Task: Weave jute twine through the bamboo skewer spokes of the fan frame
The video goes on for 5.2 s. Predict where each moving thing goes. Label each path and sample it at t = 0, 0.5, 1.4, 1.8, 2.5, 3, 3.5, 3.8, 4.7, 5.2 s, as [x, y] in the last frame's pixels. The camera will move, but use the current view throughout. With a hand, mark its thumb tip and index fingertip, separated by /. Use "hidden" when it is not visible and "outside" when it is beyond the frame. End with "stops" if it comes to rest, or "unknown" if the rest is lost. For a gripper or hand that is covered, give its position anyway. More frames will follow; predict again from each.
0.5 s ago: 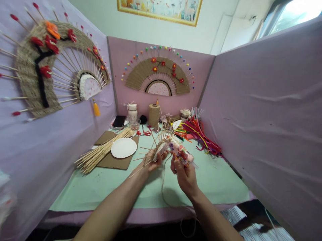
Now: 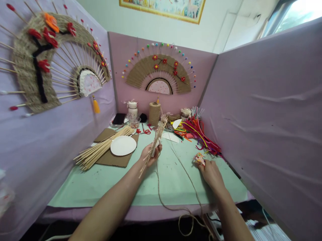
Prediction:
bamboo skewer fan frame: [155, 143] [161, 143] [155, 140] [150, 135] [148, 134] [149, 134] [155, 140] [162, 146] [168, 152] [168, 152]
jute twine strand: [160, 199] [160, 199] [165, 192] [167, 191] [170, 186] [170, 186] [167, 188] [163, 200] stops
left hand: [156, 143]/[160, 140] [159, 140]/[159, 139] [149, 134]/[144, 130] [143, 133]/[135, 127] [140, 133]/[132, 126] [142, 132]/[133, 127] [147, 135]/[142, 131] [154, 140]/[150, 136] [166, 144]/[165, 139] [165, 144]/[164, 140]
right hand: [200, 163]/[203, 162] [167, 158]/[171, 142] [176, 160]/[169, 153] [179, 165]/[177, 156] [182, 161]/[181, 161] [180, 162]/[178, 162] [173, 164]/[171, 166] [164, 167]/[162, 170] [180, 157]/[179, 155] [178, 156]/[176, 157]

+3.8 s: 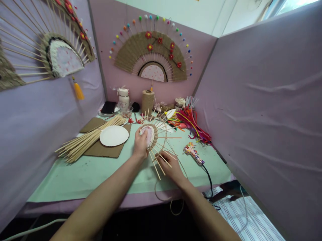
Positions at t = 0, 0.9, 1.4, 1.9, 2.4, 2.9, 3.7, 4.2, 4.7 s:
bamboo skewer fan frame: [155, 136] [162, 142] [161, 142] [160, 140] [159, 139] [158, 139] [154, 130] [152, 125] [147, 125]
jute twine strand: [156, 187] [155, 189] [154, 189] [154, 189] [153, 188] [153, 189] [153, 186] [159, 173] [167, 149]
left hand: [147, 130]/[143, 126] [159, 134]/[158, 129] [158, 134]/[157, 130] [157, 132]/[155, 128] [156, 131]/[154, 129] [154, 131]/[151, 129] [149, 129]/[144, 124] [148, 129]/[145, 125] [145, 129]/[142, 124]
right hand: [157, 156]/[154, 160] [174, 147]/[172, 145] [172, 145]/[170, 146] [167, 150]/[168, 151] [166, 150]/[168, 150] [166, 148]/[164, 147] [164, 153]/[165, 148] [183, 146]/[180, 148] [155, 159]/[152, 153]

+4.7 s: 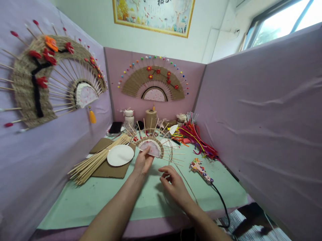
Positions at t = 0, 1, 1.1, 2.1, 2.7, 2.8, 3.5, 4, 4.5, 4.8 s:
floral patterned glue gun: [201, 170] [201, 170] [201, 170] [199, 167] [213, 159] [214, 158] [191, 161] [189, 161] stops
jute twine strand: [172, 166] [171, 163] [169, 182] [167, 197] stops
left hand: [150, 146]/[147, 142] [157, 146]/[161, 145] [155, 145]/[158, 142] [157, 148]/[161, 146] [159, 150]/[162, 147] [160, 151]/[160, 148] [160, 155]/[155, 152] [163, 156]/[159, 154] stops
right hand: [161, 178]/[158, 171] [163, 172]/[162, 164] [169, 186]/[166, 176] [197, 172]/[202, 165] [212, 163]/[212, 169] [213, 165]/[210, 166] [191, 169]/[186, 173] [190, 167]/[185, 173] [189, 168]/[183, 170] [189, 168]/[184, 171]

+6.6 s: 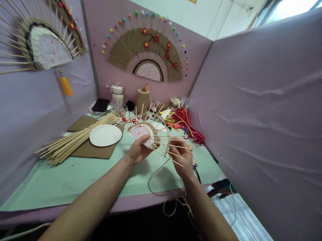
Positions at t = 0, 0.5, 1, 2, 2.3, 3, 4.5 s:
bamboo skewer fan frame: [148, 132] [149, 132] [149, 132] [148, 130] [147, 131] [158, 141] [150, 127]
floral patterned glue gun: [192, 159] [192, 159] [192, 159] [192, 159] [192, 159] [192, 159] [187, 152]
jute twine strand: [149, 181] [151, 180] [149, 181] [147, 183] [154, 175] [150, 183] [148, 179]
left hand: [151, 134]/[154, 133] [152, 135]/[155, 134] [152, 136]/[155, 135] [148, 134]/[153, 134] [147, 133]/[151, 132] [156, 141]/[161, 143] [152, 132]/[149, 123]
right hand: [171, 145]/[171, 141] [172, 146]/[170, 142] [170, 149]/[167, 147] [160, 170]/[160, 148] [174, 162]/[171, 152] [168, 146]/[165, 138] [183, 154]/[190, 147]

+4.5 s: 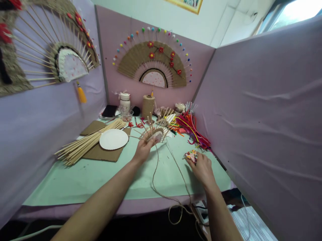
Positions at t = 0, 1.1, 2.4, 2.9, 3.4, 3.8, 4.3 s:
floral patterned glue gun: [192, 157] [195, 144] [171, 139] [167, 142] [162, 144] [158, 147] [158, 147]
left hand: [157, 136]/[155, 128] [154, 137]/[154, 134] [155, 136]/[155, 138] stops
right hand: [188, 159]/[195, 152] [184, 153]/[184, 152] [162, 144]/[169, 138] unknown

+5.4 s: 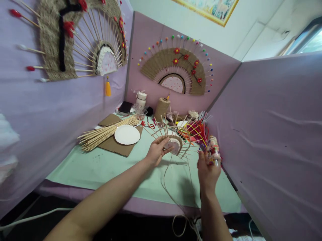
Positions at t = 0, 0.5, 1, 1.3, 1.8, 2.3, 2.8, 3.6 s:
bamboo skewer fan frame: [173, 139] [169, 131] [175, 134] [172, 135] [172, 132] [169, 127] [167, 126] [174, 135]
floral patterned glue gun: [213, 150] [204, 167] [212, 170] stops
jute twine strand: [165, 185] [168, 183] [162, 180] [166, 183] [168, 183] [176, 180] [180, 177] [167, 170]
left hand: [170, 137]/[168, 137] [164, 135]/[164, 129] [169, 143]/[173, 131] [170, 145]/[175, 131] [168, 146]/[176, 133] [164, 145]/[177, 134] [165, 143]/[174, 131] [170, 140]/[172, 130]
right hand: [200, 152]/[203, 151] [204, 168]/[210, 164] [172, 149]/[177, 139] [182, 154]/[178, 148] [189, 160]/[183, 152] [196, 165]/[192, 162] [191, 167]/[187, 166] [169, 170]/[165, 169]

